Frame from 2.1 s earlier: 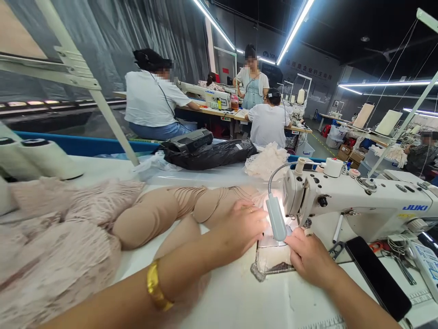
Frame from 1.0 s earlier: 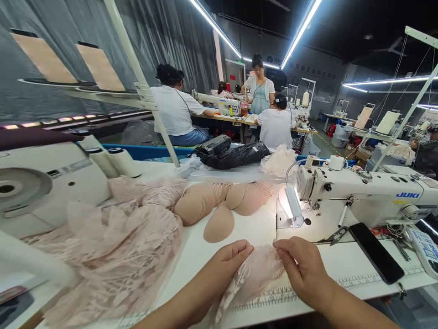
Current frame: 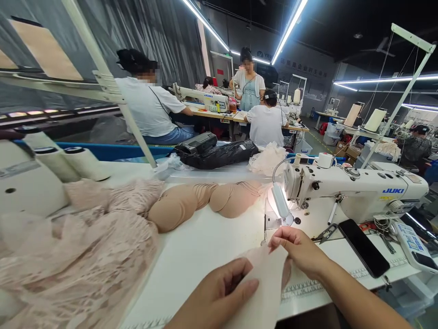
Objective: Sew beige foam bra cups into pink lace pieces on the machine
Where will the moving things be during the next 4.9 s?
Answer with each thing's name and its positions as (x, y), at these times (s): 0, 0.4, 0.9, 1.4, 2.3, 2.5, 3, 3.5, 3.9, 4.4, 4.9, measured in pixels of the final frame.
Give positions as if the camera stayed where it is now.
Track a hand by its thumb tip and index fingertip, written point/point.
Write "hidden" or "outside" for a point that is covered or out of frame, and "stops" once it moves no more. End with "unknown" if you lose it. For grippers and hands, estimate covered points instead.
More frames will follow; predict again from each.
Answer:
pink lace piece: (275, 270) (274, 278) (246, 222) (255, 220) (255, 219) (262, 229) (272, 239) (274, 238) (254, 224) (255, 250) (260, 257)
beige foam bra cup: (261, 294) (254, 294) (255, 239) (276, 234) (279, 234) (279, 234) (279, 234) (277, 234) (266, 233) (259, 278) (265, 267)
right hand: (269, 237)/(273, 249) (268, 258)/(268, 258) (279, 237)/(278, 249) (292, 235)/(283, 241) (294, 235)/(284, 238) (296, 234)/(286, 237) (298, 234)/(285, 235) (297, 234)/(287, 235) (274, 237)/(276, 228) (274, 266)/(264, 249) (272, 274)/(282, 234)

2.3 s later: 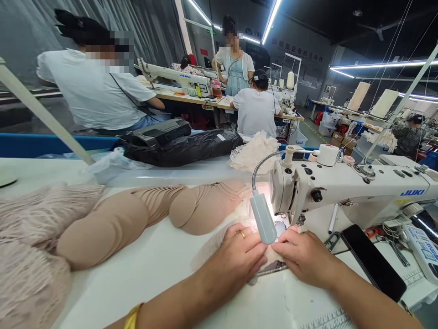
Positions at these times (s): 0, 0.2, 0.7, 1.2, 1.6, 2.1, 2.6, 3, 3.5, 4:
pink lace piece: (236, 233) (247, 245) (260, 258) (263, 254) (231, 245) (228, 296) (236, 304) (240, 293) (244, 308) (283, 303)
beige foam bra cup: (268, 255) (269, 254) (268, 254) (266, 254) (245, 268) outside outside outside (240, 328) (272, 271)
left hand: (261, 252)/(269, 251) (261, 244)/(270, 246) (264, 238)/(271, 242) (260, 229)/(261, 239) (248, 304)/(267, 284) outside/(251, 299) (224, 295)/(244, 272) (226, 288)/(241, 273) outside unknown
right hand: (288, 249)/(275, 255) (291, 248)/(278, 253) (293, 247)/(277, 250) (292, 246)/(280, 250) (261, 261)/(264, 244) (257, 320)/(246, 281) outside/(272, 254) (262, 321)/(275, 252) (276, 310)/(271, 284) (287, 250)/(278, 259)

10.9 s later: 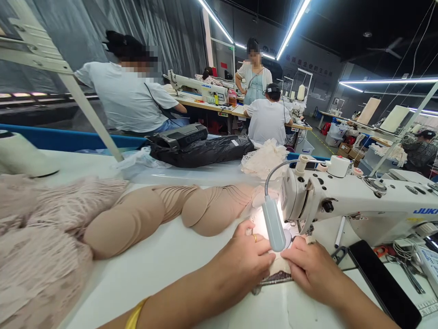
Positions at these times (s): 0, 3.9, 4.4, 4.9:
pink lace piece: (277, 260) hidden outside outside
metal thread snips: (339, 255) (339, 255) (339, 255) (325, 268)
right hand: (296, 259)/(285, 266) outside/(205, 314) outside (330, 261)/(325, 271)

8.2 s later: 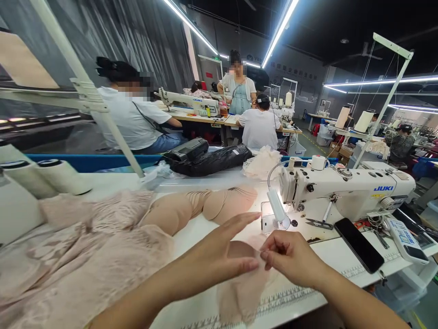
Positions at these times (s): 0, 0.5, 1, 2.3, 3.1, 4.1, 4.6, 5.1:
pink lace piece: (243, 288) (276, 293) (243, 216) (245, 229) (252, 223) (258, 222) (266, 265) (268, 266)
beige foam bra cup: (241, 260) (238, 306) (250, 230) (271, 242) (277, 238) (262, 229) (264, 270) (266, 287)
left hand: (259, 258)/(259, 217) (256, 280)/(257, 265) (238, 244)/(237, 255) (262, 247)/(272, 247) (272, 229)/(281, 231) (250, 237)/(261, 231) (240, 275)/(259, 261) (249, 281)/(257, 275)
right hand: (257, 258)/(263, 260) (267, 258)/(251, 270) (271, 238)/(261, 242) (285, 244)/(278, 250) (288, 235)/(282, 237) unknown

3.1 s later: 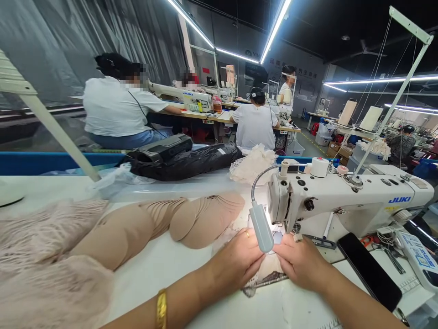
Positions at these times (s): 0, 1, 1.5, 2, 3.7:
pink lace piece: (236, 242) (243, 244) (248, 315) (249, 322) (247, 292)
beige foam bra cup: (268, 260) (247, 254) (244, 324) outside (246, 323)
left hand: (262, 251)/(273, 253) (229, 267)/(246, 258) outside/(238, 308) outside (241, 275)/(250, 269)

